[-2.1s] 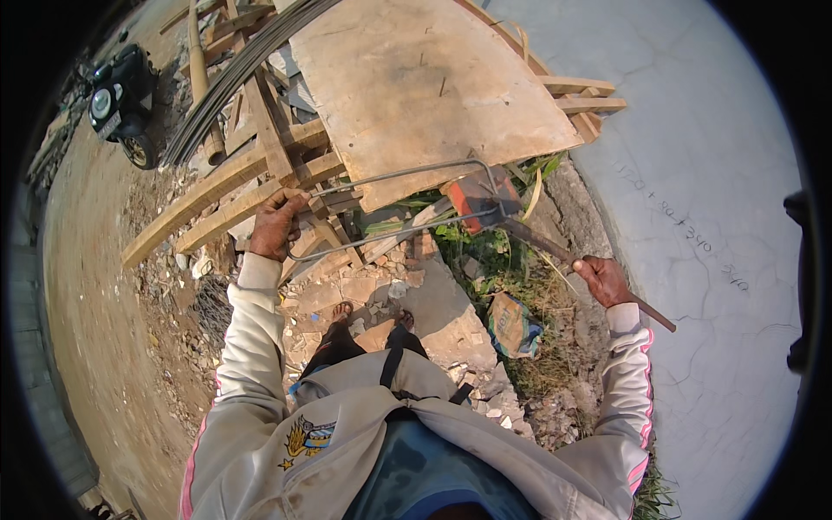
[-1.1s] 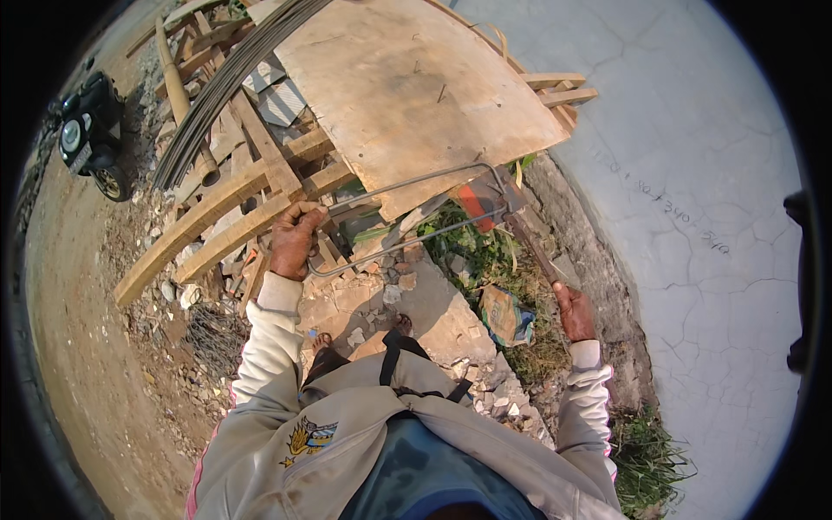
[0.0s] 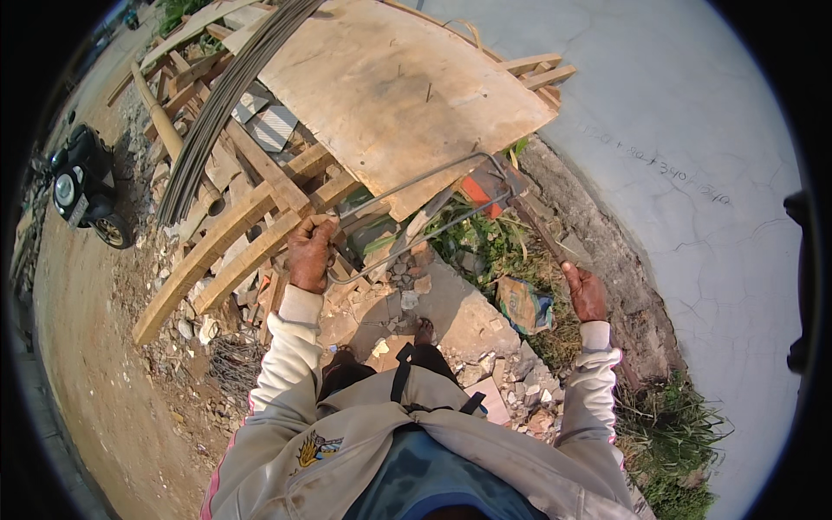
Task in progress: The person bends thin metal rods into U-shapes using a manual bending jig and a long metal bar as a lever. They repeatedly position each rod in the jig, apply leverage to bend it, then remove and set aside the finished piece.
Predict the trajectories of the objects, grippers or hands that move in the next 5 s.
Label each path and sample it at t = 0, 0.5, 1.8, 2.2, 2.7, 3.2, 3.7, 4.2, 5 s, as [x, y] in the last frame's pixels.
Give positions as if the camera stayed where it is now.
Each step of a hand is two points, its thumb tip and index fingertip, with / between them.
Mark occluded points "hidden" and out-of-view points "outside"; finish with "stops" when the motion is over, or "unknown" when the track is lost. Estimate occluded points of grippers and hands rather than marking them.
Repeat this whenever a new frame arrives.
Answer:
long rusty metal bending bar: [560, 257] [534, 262] [551, 319] [532, 353] [456, 369] [439, 389] [349, 333] [330, 303] [528, 419]
thin metal rod bent into a rectangular loop: [419, 213] [425, 221] [376, 256] [352, 258] [385, 223] [407, 220] [412, 224] [399, 221] [426, 310]
left hand: [333, 220]/[334, 223] [352, 221]/[354, 227] [355, 201]/[356, 211] [365, 200]/[368, 211] [379, 208]/[386, 223] [384, 215]/[392, 226] [380, 214]/[390, 228] [382, 211]/[392, 224] [356, 306]/[359, 311]
right hand: [564, 263]/[573, 290] [539, 292]/[539, 313] [555, 434]/[553, 445] [515, 464]/[517, 471] [406, 480]/[396, 485] [393, 499]/[382, 511] [283, 405]/[275, 416] [246, 353]/[248, 368] [463, 434]/[460, 443]

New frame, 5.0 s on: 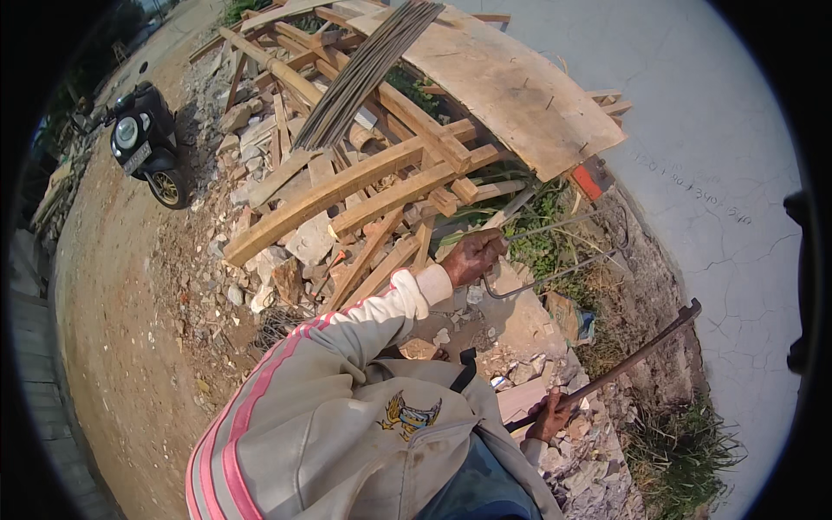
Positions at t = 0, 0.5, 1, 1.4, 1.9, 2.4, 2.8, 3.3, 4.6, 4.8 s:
long rusty metal bending bar: [611, 373] [547, 350] [495, 331] hidden hidden hidden [503, 326] [638, 310] [654, 287] [654, 281]
thin metal rod bent into a rectangular loop: [556, 253] [335, 322] outside hidden hidden hidden hidden hidden hidden hidden
thin metal rod: hidden hidden hidden hidden hidden [380, 73] [406, 63] [473, 104] [603, 161] [605, 188]
left hand: [502, 244]/[498, 252] [315, 354]/[323, 359] [420, 322]/[418, 315] [648, 441]/[673, 412] [599, 308]/[620, 284] [359, 119]/[351, 113] [387, 111]/[388, 119] [460, 195]/[461, 194] [591, 140]/[593, 125] [617, 216]/[612, 219]
right hand: [554, 390]/[548, 403] [535, 354]/[537, 366] [539, 329]/[543, 341] [522, 338]/[525, 351] [489, 343]/[494, 355] [478, 328]/[484, 341] [483, 338]/[489, 351] [611, 317]/[609, 324] [642, 280]/[638, 284] [643, 276]/[641, 282]

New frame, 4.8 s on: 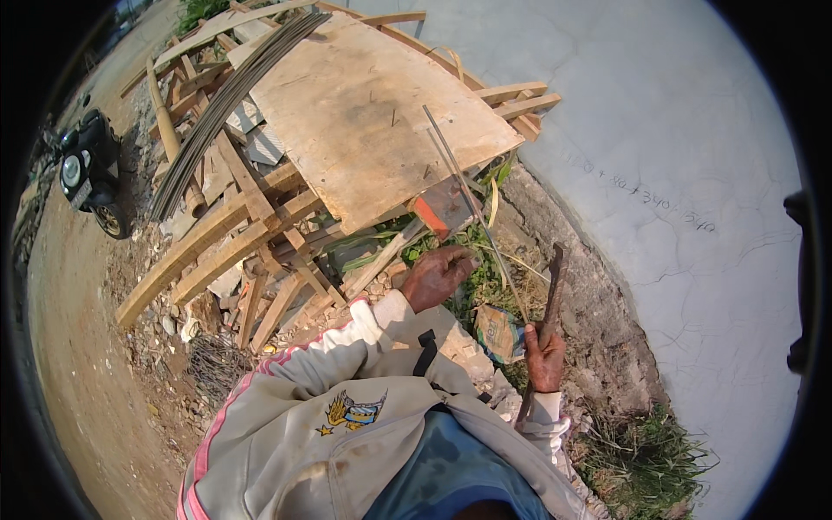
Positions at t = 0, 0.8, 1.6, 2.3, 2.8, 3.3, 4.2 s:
long rusty metal bending bar: [546, 331] [541, 317] [540, 355] [532, 364] [542, 360] [537, 352] [539, 326]
thin metal rod: [478, 214] [470, 226] [485, 226] [487, 236] [473, 233] [472, 235] [459, 213]
left hand: [474, 259]/[472, 261] [479, 238]/[489, 239] [485, 232]/[496, 238] [485, 235]/[496, 242] [475, 242]/[487, 247] [476, 249]/[485, 256] [509, 292]/[514, 302]
right hand: [528, 326]/[528, 332] [523, 319]/[528, 322] [531, 329]/[529, 336] [522, 339]/[526, 345] [526, 349]/[525, 347] [518, 361]/[517, 358] [527, 330]/[530, 323]

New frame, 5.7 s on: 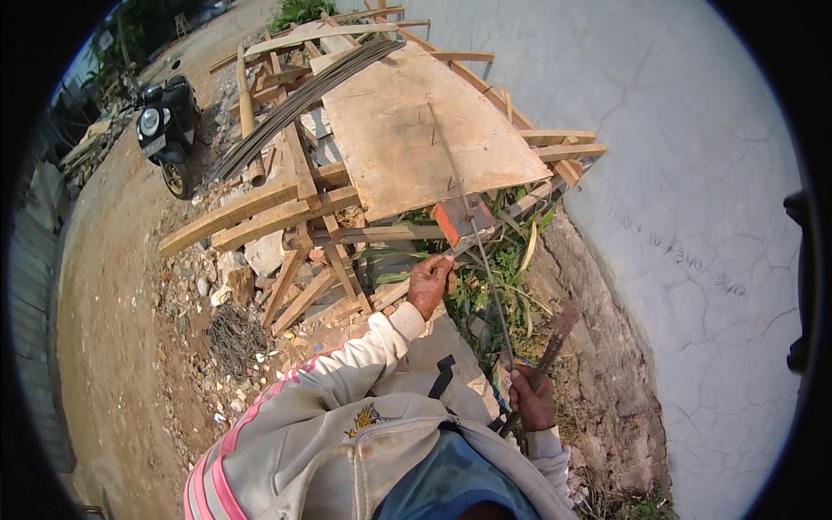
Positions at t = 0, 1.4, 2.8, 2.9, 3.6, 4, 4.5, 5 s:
long rusty metal bending bar: [537, 374] [548, 357] [564, 281] [559, 279] [557, 292] [555, 335] [509, 366] [489, 371]
thin metal rod: [476, 234] [476, 232] [473, 223] [472, 222] [478, 236] [451, 242] [432, 216] [444, 215]
left hand: [451, 255]/[457, 268] [465, 209]/[466, 199] [464, 217]/[465, 203] [462, 223]/[461, 209] [488, 405]/[491, 416] [410, 381]/[416, 393] [343, 303]/[350, 310] [327, 312]/[331, 320]
right hand: [514, 372]/[507, 371] [532, 345]/[530, 348] [527, 266]/[541, 268] [527, 266]/[541, 269] [525, 265]/[542, 280] [519, 273]/[538, 294] [496, 277]/[511, 305] [484, 284]/[496, 318]

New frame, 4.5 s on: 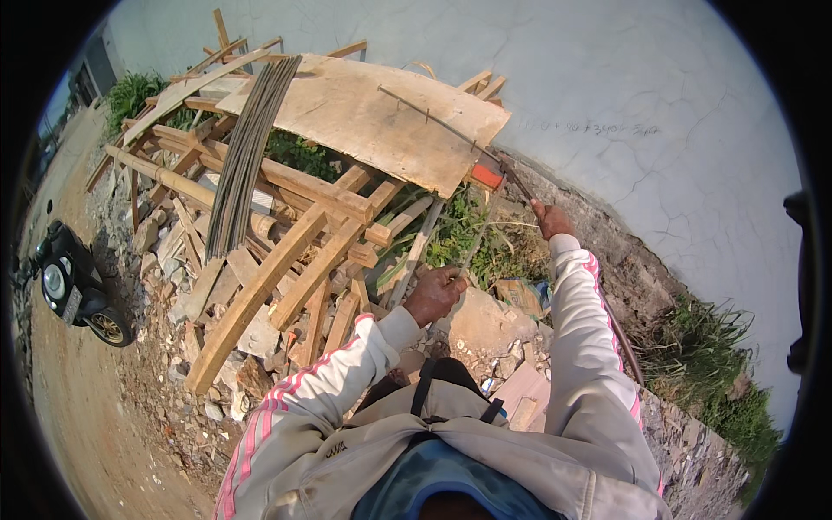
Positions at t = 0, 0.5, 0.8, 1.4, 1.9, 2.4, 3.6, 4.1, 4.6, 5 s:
long rusty metal bending bar: [576, 251] [572, 260] [578, 273] [556, 292] [550, 284] [544, 294] [581, 171] [567, 152] [578, 210] [571, 216]
thin metal rod: [502, 169] [507, 165] [506, 168] [496, 164] [505, 163] [499, 162] [499, 95] [488, 55] [486, 135] [477, 151]
left hand: [463, 280]/[466, 284] [465, 292]/[468, 298] [447, 283]/[452, 289] [412, 246]/[418, 252] [408, 265]/[411, 270] [402, 246]/[409, 250] [432, 247]/[426, 252] [404, 222]/[400, 246] [407, 224]/[395, 237] [402, 229]/[392, 240]
right hand: [533, 199]/[543, 215] [533, 206]/[544, 228] [531, 204]/[542, 230] [523, 202]/[535, 226] [522, 210]/[529, 235] [519, 207]/[527, 231] [574, 159]/[571, 168] [560, 136]/[553, 148] [570, 208]/[574, 216] [566, 216]/[573, 224]

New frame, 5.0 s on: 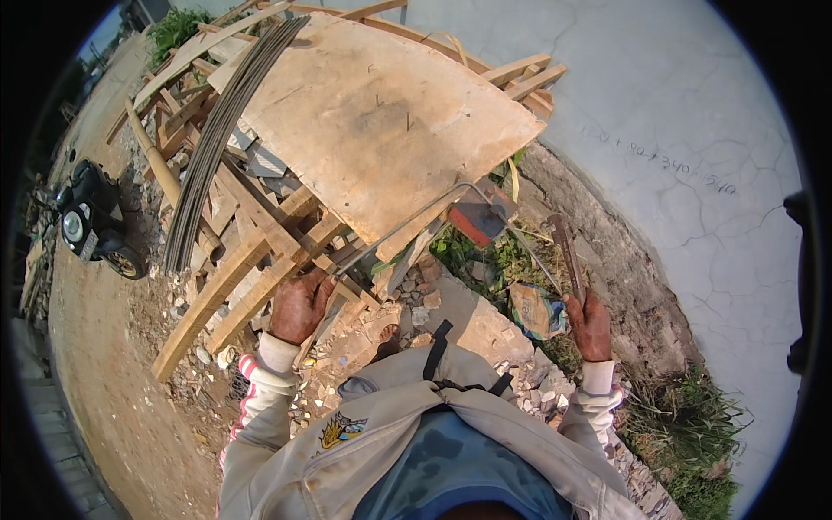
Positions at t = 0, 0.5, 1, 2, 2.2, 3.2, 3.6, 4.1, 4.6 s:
long rusty metal bending bar: [577, 296] [575, 312] [567, 312] [579, 245] [576, 232] [573, 236] [583, 243] [581, 283] [564, 337]
thin metal rod: [464, 185] [468, 185] [466, 185] [462, 181] [462, 180] [462, 181] [464, 181] [473, 181] [483, 184]
left hand: [333, 282]/[323, 290] [342, 262]/[332, 250] [450, 195]/[448, 184] [446, 188]/[441, 183] [447, 189]/[442, 184] [448, 189]/[443, 182] [447, 188]/[443, 182] [453, 188]/[452, 179] [471, 190]/[465, 172]
right hand: [567, 298]/[577, 305] [563, 308]/[574, 316] [558, 312]/[568, 317] [564, 245]/[576, 245] [559, 235]/[570, 231] [554, 242]/[567, 233] [549, 241]/[568, 237] [544, 261]/[563, 268] [532, 276]/[553, 303]

